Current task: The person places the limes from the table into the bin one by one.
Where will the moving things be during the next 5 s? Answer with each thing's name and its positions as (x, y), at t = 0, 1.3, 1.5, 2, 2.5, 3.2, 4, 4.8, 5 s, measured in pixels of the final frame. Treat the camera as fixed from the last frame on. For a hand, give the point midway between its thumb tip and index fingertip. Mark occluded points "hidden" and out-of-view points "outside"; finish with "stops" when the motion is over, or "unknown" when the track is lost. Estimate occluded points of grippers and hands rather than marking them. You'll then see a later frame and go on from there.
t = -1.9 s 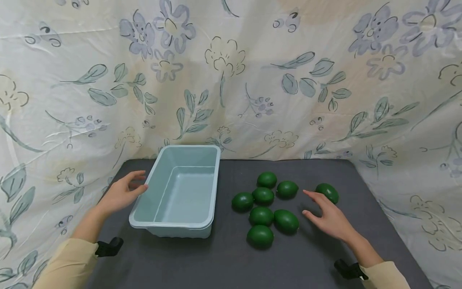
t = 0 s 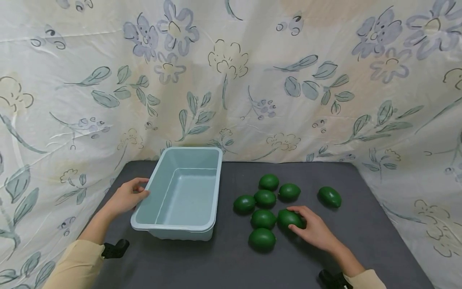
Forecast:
green lime: (290, 221) (276, 190) (271, 186) (254, 178) (237, 175) (212, 171) (186, 178) (196, 220) (196, 220)
right hand: (290, 218) (275, 189) (270, 184) (253, 175) unknown

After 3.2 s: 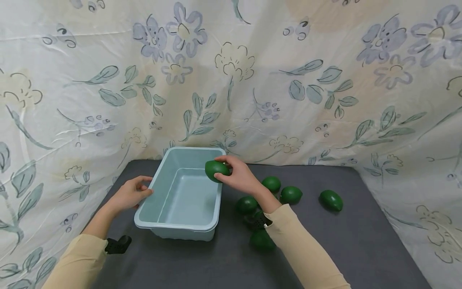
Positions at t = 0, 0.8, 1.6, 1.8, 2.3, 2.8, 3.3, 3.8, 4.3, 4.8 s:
green lime: (217, 171) (193, 177) (203, 219) stops
right hand: (216, 168) (192, 174) (204, 169) (212, 170) (242, 171) (274, 175) (291, 179) (294, 187) (291, 189) (291, 191)

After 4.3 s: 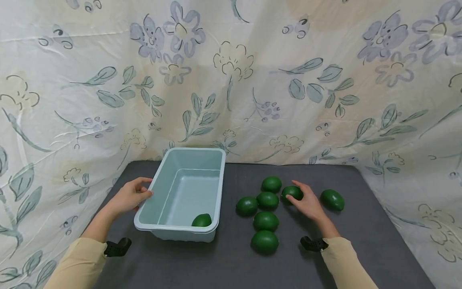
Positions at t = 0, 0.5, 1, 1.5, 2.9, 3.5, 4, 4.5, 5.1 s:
green lime: (292, 194) (292, 194) (293, 193) (292, 187) (265, 173) (246, 171) (232, 169) (216, 169) (198, 173)
right hand: (291, 189) (292, 191) (292, 189) (289, 184) (262, 170) (243, 167) (229, 165) (212, 165) (194, 170)

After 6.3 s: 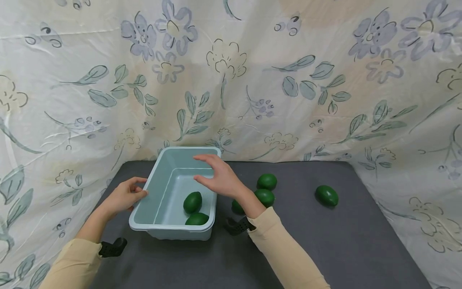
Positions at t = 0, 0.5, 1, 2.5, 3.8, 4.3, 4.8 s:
right hand: (195, 168) (206, 170) (240, 171) (323, 179) (328, 189) (327, 189) (324, 183)

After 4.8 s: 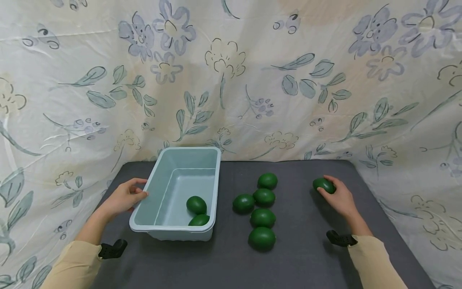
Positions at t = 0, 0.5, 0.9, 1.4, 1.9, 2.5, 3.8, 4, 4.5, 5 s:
green lime: (324, 186) (314, 181) (303, 177) (285, 172) (269, 168) (249, 165) (208, 163) (204, 163) (198, 163) (184, 189)
right hand: (325, 182) (314, 177) (302, 173) (284, 168) (268, 165) (247, 162) (204, 160) (200, 160) (194, 162) (198, 159)

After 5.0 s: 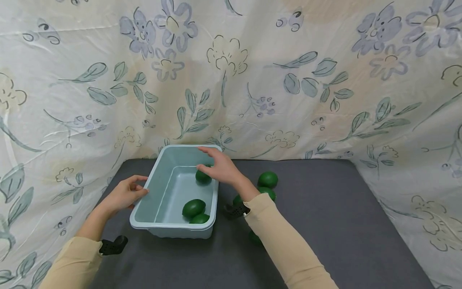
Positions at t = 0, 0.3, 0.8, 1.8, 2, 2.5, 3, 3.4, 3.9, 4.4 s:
right hand: (199, 157) (206, 158) (227, 160) (265, 163) (268, 165) (270, 173) (269, 175) (270, 177) (271, 177) (270, 171)

